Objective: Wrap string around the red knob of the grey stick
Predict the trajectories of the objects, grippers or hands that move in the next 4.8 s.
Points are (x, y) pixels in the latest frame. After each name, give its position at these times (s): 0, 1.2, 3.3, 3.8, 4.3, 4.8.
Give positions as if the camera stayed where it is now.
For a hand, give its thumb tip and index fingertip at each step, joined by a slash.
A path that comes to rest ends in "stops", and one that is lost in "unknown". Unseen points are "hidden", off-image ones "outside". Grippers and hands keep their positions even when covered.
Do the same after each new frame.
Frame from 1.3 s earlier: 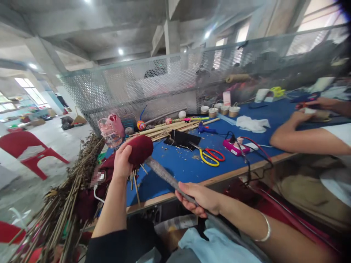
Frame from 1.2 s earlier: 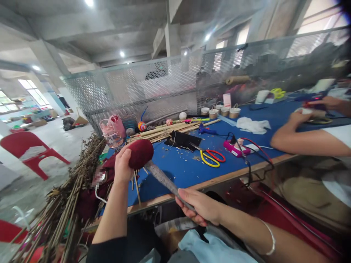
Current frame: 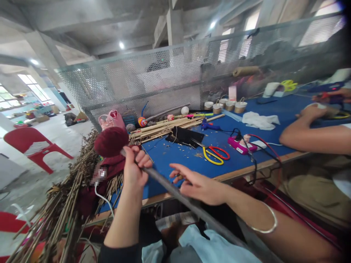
grey stick with red knob: (165, 183) (141, 163) (164, 117) (171, 111) (172, 115) (169, 115)
left hand: (127, 144)/(137, 149) (91, 140)/(107, 148) unknown
right hand: (179, 184)/(171, 164) (197, 192)/(193, 165) (174, 115)/(175, 113) (183, 109)/(180, 108) (182, 114)/(180, 111) (193, 139)/(195, 135)

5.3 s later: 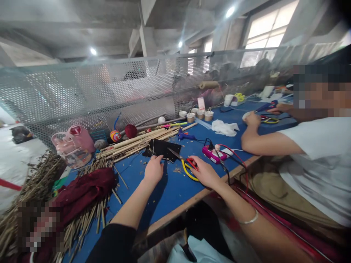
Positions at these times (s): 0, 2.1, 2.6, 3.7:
black cloth holding wood chips: (163, 150) (156, 182) stops
red and yellow scissors: (189, 167) (187, 158) stops
dark red cloth: (85, 193) (85, 193) (86, 189) (94, 183)
pink phone with white cable: (42, 228) (42, 228) (42, 228) (50, 205)
left hand: (162, 163)/(163, 156) (151, 203)/(152, 191) (151, 204)/(152, 191) (48, 210)/(27, 215)
right hand: (192, 168)/(188, 159) (135, 121)/(140, 119) (97, 158)/(93, 161) (104, 167)/(101, 168)

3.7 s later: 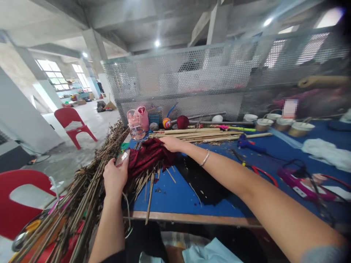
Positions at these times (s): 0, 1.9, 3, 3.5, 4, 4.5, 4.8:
black cloth holding wood chips: (202, 181) (202, 181) (196, 179) (198, 175) (204, 174) (202, 178) (202, 178)
dark red cloth: (148, 156) (181, 130) (166, 124) (162, 125) stops
left hand: (125, 160)/(114, 158) (183, 138)/(183, 125) (164, 127)/(161, 124) (190, 181)/(188, 179) (192, 183)/(190, 176) (184, 172)/(179, 156) (191, 169)/(182, 157)
right hand: (160, 146)/(157, 146) (174, 124)/(172, 122) (207, 186)/(208, 183) (209, 190)/(211, 191) (236, 166)/(236, 170) (210, 155)/(206, 152) (194, 150)/(194, 149)

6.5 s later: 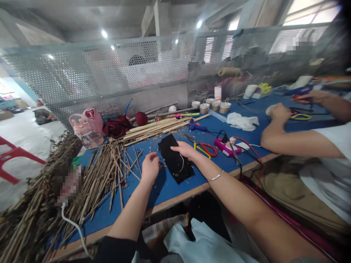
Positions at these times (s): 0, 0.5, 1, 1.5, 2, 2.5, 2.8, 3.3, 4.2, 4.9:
black cloth holding wood chips: (175, 159) (176, 159) (161, 163) (157, 161) stops
left hand: (159, 157)/(159, 154) (167, 152)/(166, 153) (135, 157)/(132, 163) (129, 161)/(130, 157) (133, 164)/(132, 157) (102, 188)/(102, 183) (98, 186)/(97, 181) (98, 188)/(101, 183) (97, 188)/(100, 183) (105, 186)/(104, 183)
right hand: (170, 149)/(169, 148) (171, 148)/(170, 146) (177, 141)/(176, 141) (166, 139)/(164, 136) (170, 144)/(175, 137) (139, 159)/(137, 158) (114, 174)/(109, 172) (113, 178)/(109, 172) (109, 175)/(109, 176) (110, 169)/(103, 169)

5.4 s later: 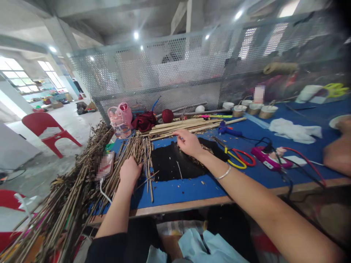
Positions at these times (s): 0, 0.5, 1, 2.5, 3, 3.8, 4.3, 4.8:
branched dry twig: hidden (138, 135) (189, 145) (154, 137) (158, 145) (159, 143) (159, 144) (156, 142)
left hand: (141, 162)/(136, 160) (145, 143)/(145, 147) (193, 147)/(189, 154) (159, 140)/(159, 145) (162, 138)/(159, 147) (163, 137)/(161, 146) (163, 139)/(160, 147) (158, 137)/(157, 145)
right hand: (180, 139)/(173, 135) (201, 132)/(198, 129) (188, 140)/(190, 145) (191, 132)/(189, 133) (199, 132)/(201, 132) (188, 135)/(181, 137) (185, 134)/(184, 136) (182, 129)/(178, 131)

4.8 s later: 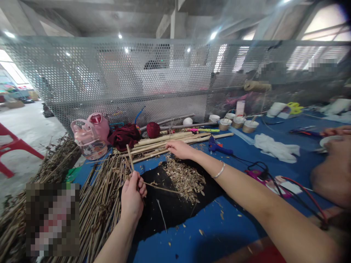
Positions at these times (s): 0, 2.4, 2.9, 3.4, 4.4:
branched dry twig: (135, 177) hidden hidden (130, 202) (127, 209)
blue glue gun: (218, 148) (207, 134) (220, 102) (208, 139) (194, 143)
right hand: (170, 150)/(166, 151) (213, 138)/(209, 133) (224, 109)/(222, 103) (219, 146)/(211, 136) (137, 149)/(134, 150)

